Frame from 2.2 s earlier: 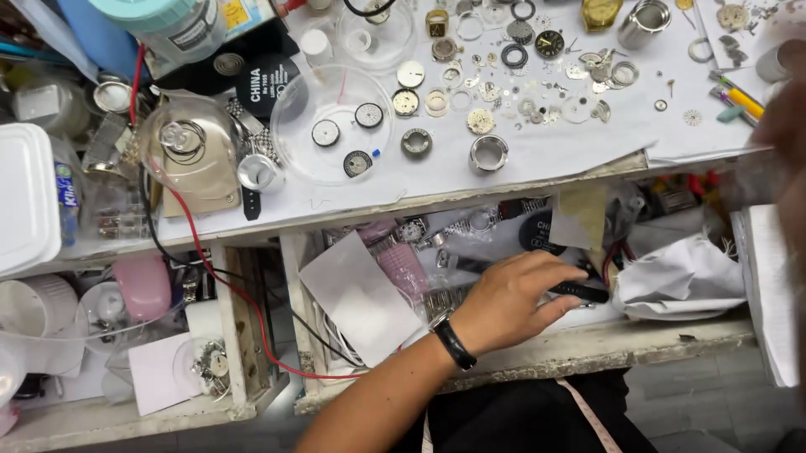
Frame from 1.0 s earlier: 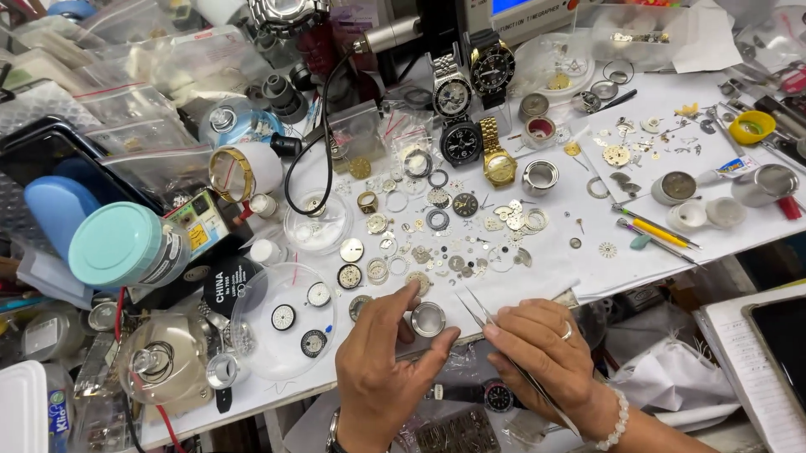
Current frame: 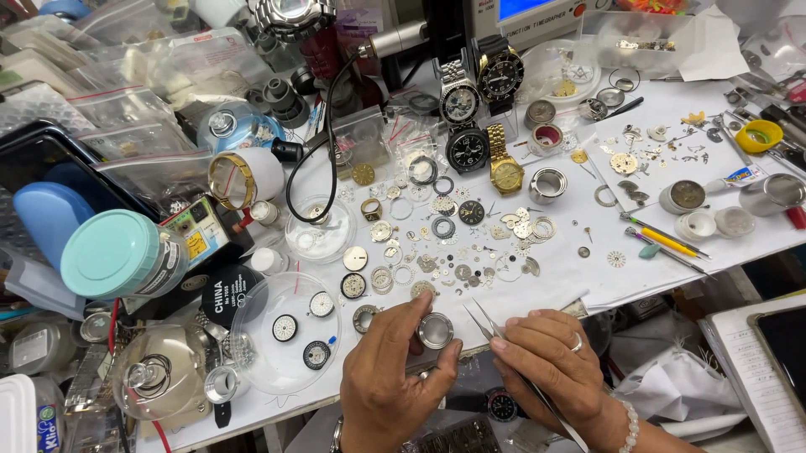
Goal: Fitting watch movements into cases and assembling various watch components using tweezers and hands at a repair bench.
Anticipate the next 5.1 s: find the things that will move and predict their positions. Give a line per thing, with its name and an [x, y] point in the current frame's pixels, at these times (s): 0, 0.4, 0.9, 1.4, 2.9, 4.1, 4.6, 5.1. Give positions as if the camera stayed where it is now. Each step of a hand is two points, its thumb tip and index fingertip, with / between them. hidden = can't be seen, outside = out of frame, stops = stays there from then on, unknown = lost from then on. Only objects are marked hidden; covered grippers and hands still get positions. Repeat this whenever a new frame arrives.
metal tweezers: [525, 374] [527, 374] [525, 361] [521, 360] [491, 396] [516, 379] [514, 356] [512, 363]
dive watch with red-blue bezel and black strap: [502, 406] [502, 406] [502, 406] [502, 406] [488, 404] [475, 390] [469, 373] [486, 388]
left hand: [454, 336]/[425, 295] [461, 334]/[427, 295] [462, 333]/[415, 281] [466, 340]/[428, 332] [454, 395]/[460, 374] [478, 415]/[461, 355] [483, 403]/[451, 352] [482, 410]/[465, 372]
right hand: [497, 355]/[498, 343] [500, 357]/[500, 342] [501, 344]/[500, 331] [501, 347]/[499, 335] [521, 419]/[512, 391] [475, 413]/[476, 374] [485, 390]/[475, 347] [476, 398]/[494, 362]

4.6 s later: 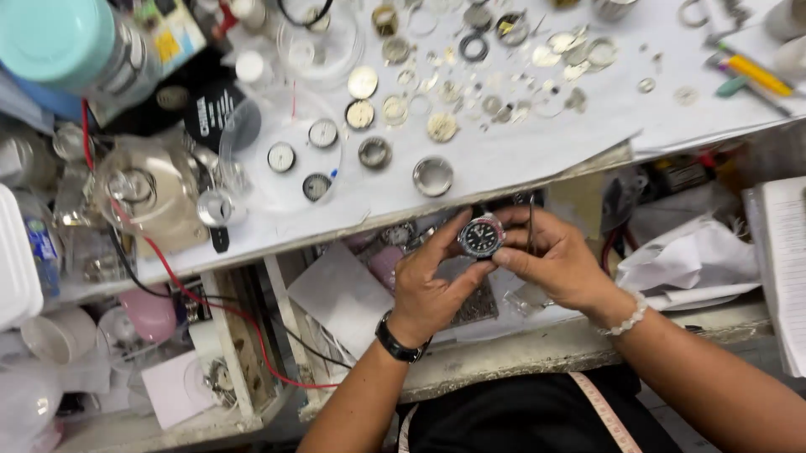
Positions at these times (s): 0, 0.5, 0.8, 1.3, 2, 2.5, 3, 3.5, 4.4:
metal tweezers: [530, 224] [525, 233] [552, 240] [745, 325] [574, 259] [546, 243] [541, 236] [546, 237] [535, 241]
dive watch with red-blue bezel and black strap: [480, 237] [496, 252] [494, 256] [522, 273] [513, 257] [505, 254] [499, 251] [492, 249] [497, 254]
white cloth: [686, 262] [686, 262] [686, 262] [702, 283] [577, 282] [572, 266] [570, 264] [571, 272] [571, 283]
left hand: [491, 266]/[464, 212] [490, 270]/[478, 231] [500, 277]/[483, 229] [530, 295]/[514, 245] [528, 278]/[512, 242] [514, 268]/[508, 226] [502, 272]/[496, 226] [501, 278]/[482, 227] [509, 285]/[497, 239]
right hand: [493, 257]/[488, 214] [481, 265]/[505, 232] [511, 229]/[503, 237] [726, 333]/[671, 305] [507, 273]/[532, 265] [497, 256]/[514, 259] [502, 243]/[502, 254] [501, 254]/[495, 249] [484, 272]/[503, 258]

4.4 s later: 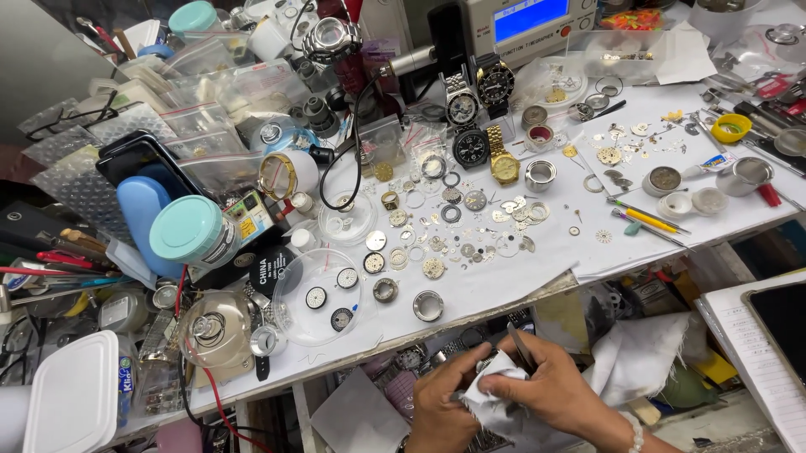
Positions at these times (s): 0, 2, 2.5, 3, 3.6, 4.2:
metal tweezers: [521, 349] hidden hidden [571, 349] [556, 348] [530, 305]
dive watch with red-blue bezel and black strap: [489, 361] hidden hidden [488, 363] [490, 354] [483, 331]
white cloth: [554, 384] hidden [640, 327] stops

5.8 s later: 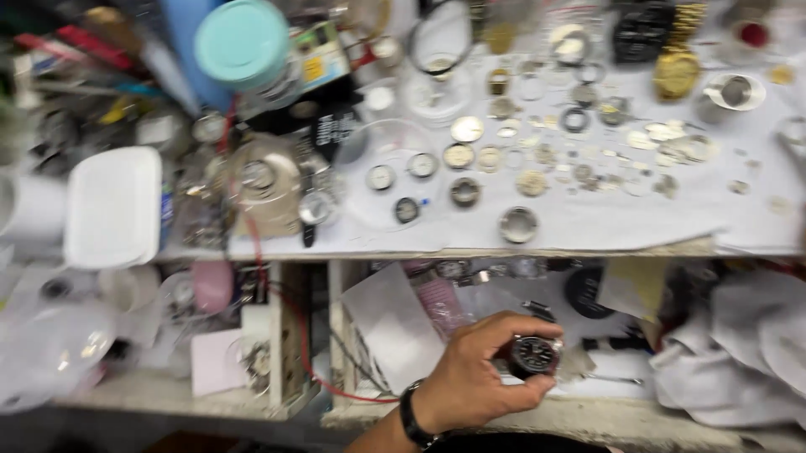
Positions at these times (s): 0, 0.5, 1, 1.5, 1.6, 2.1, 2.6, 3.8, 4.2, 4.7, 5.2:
dive watch with red-blue bezel and black strap: [534, 354] [528, 335] [529, 331] [529, 368] [514, 338] [506, 348] [504, 338] [515, 332] stops
left hand: [550, 378]/[556, 332] [540, 383]/[537, 304] [519, 407]/[515, 294] [515, 391]/[483, 306] [497, 363]/[478, 303] [445, 306]/[462, 269] [441, 300]/[464, 264] [457, 294]/[469, 264] [459, 294]/[472, 264] [471, 298]/[470, 260] [472, 301]/[468, 260]

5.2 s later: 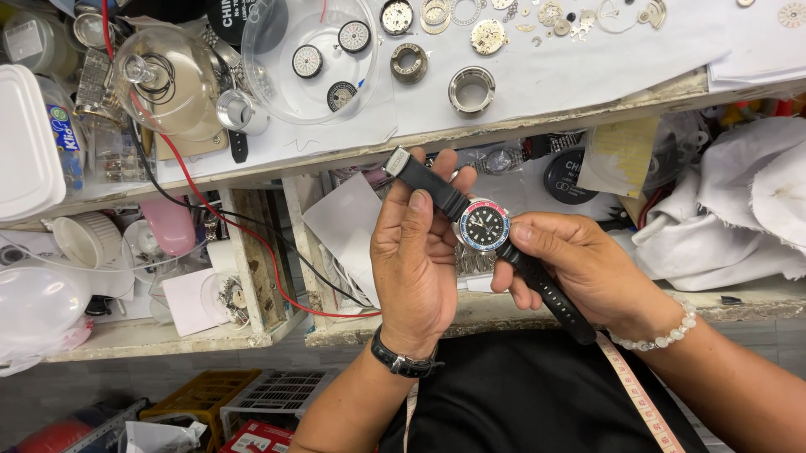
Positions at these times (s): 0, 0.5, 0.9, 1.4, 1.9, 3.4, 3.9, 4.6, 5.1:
dive watch with red-blue bezel and black strap: [484, 226] [484, 231] [475, 254] [475, 252] [488, 208] [434, 278] [446, 281] [456, 270] [425, 253]
white cloth: [728, 208] [728, 208] [728, 208] [728, 208] [728, 208] [761, 186] [744, 202] [764, 201] [723, 231]
red-handled pliers: hidden hidden hidden hidden hidden hidden hidden [703, 222] [763, 247]
left hand: [424, 196]/[420, 152] [416, 201]/[417, 158] [400, 218]/[415, 211] [392, 214]/[435, 203] [447, 200]/[482, 177] [442, 268]/[466, 265] [419, 268]/[461, 270] [437, 255]/[484, 262] [393, 228]/[458, 225]
right hand: [517, 227]/[488, 253] [514, 232]/[485, 245] [497, 269]/[483, 244] [490, 281]/[484, 233] [510, 231]/[503, 180] [660, 239]/[665, 191] [627, 237]/[665, 224] [704, 233]/[728, 251] [743, 274]/[738, 266]

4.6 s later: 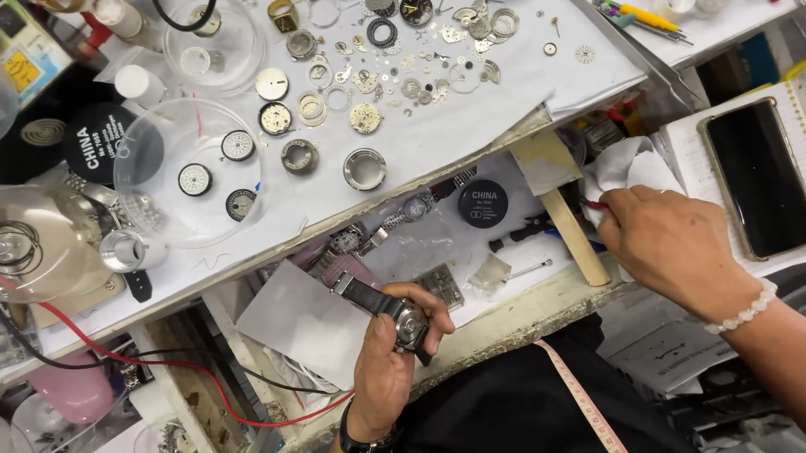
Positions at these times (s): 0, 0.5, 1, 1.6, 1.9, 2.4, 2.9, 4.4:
dive watch with red-blue bezel and black strap: [407, 325] [372, 319] [364, 322] [394, 318] [399, 319] [412, 323] [445, 402] [444, 396]
white cloth: [630, 176] [612, 209] stops
red-handled pliers: [594, 205] [645, 211] [511, 308] [494, 350] [494, 350] [506, 368] [522, 425] [531, 433]
left hand: [384, 318]/[431, 307] [332, 305]/[395, 280] [331, 302]/[395, 290] [371, 304]/[432, 293] [383, 309]/[441, 304] [418, 327]/[453, 324] [476, 377]/[474, 396] [466, 377]/[465, 391]
right hand: [599, 214]/[622, 222] [640, 238]/[634, 232] [530, 351]/[550, 353] [560, 377]/[531, 394] [558, 377]/[526, 396] [566, 405]/[541, 414] [531, 448]/[560, 446] outside

